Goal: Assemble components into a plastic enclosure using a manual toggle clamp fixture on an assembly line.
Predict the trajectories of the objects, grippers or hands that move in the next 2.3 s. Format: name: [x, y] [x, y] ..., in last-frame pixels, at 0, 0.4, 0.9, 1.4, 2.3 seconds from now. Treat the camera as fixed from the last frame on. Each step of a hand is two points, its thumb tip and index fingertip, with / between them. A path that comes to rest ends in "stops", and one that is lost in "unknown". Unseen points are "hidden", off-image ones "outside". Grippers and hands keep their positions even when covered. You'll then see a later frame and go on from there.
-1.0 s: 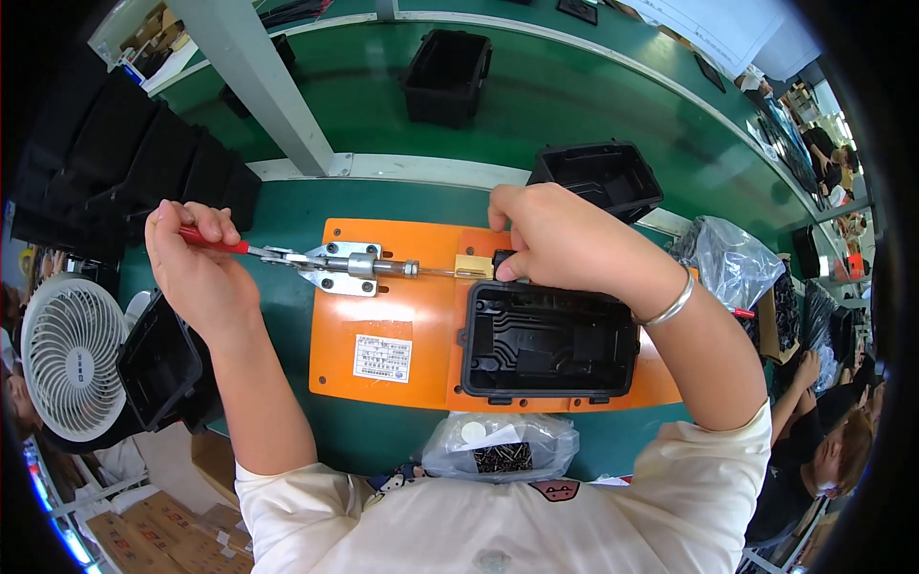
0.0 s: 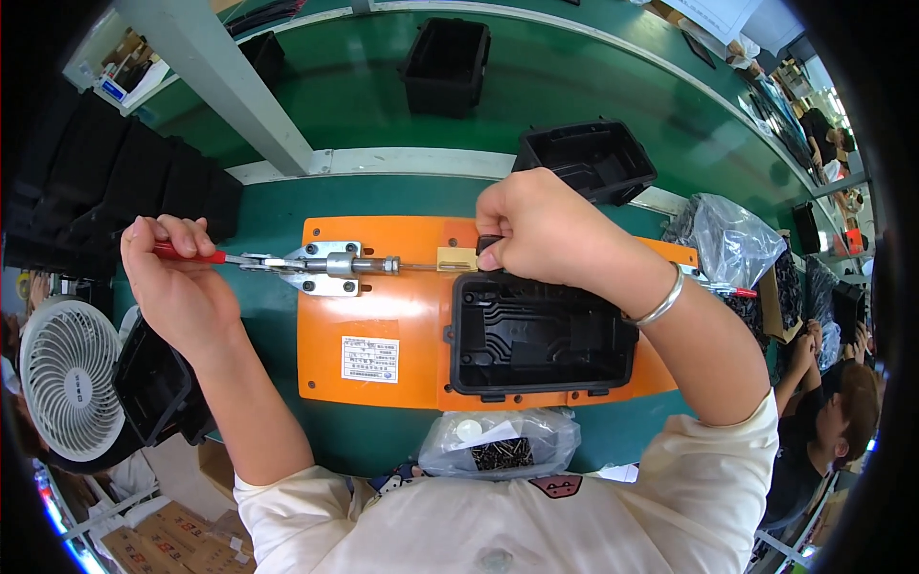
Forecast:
red-handled toggle clamp lever: [187, 254] [221, 257] [370, 250] [185, 258] [185, 258]
red-handled toggle clamp lever: [744, 293] [744, 293] [744, 293] [745, 290] [766, 287]
left hand: [139, 224]/[162, 238] [205, 201]/[227, 216] [387, 230]/[367, 243] [491, 254]/[485, 208] [585, 284]/[583, 225]
right hand: [489, 263]/[503, 237] [486, 260]/[496, 234] [495, 255]/[510, 232] [715, 258]/[723, 262] [784, 247]/[774, 259]

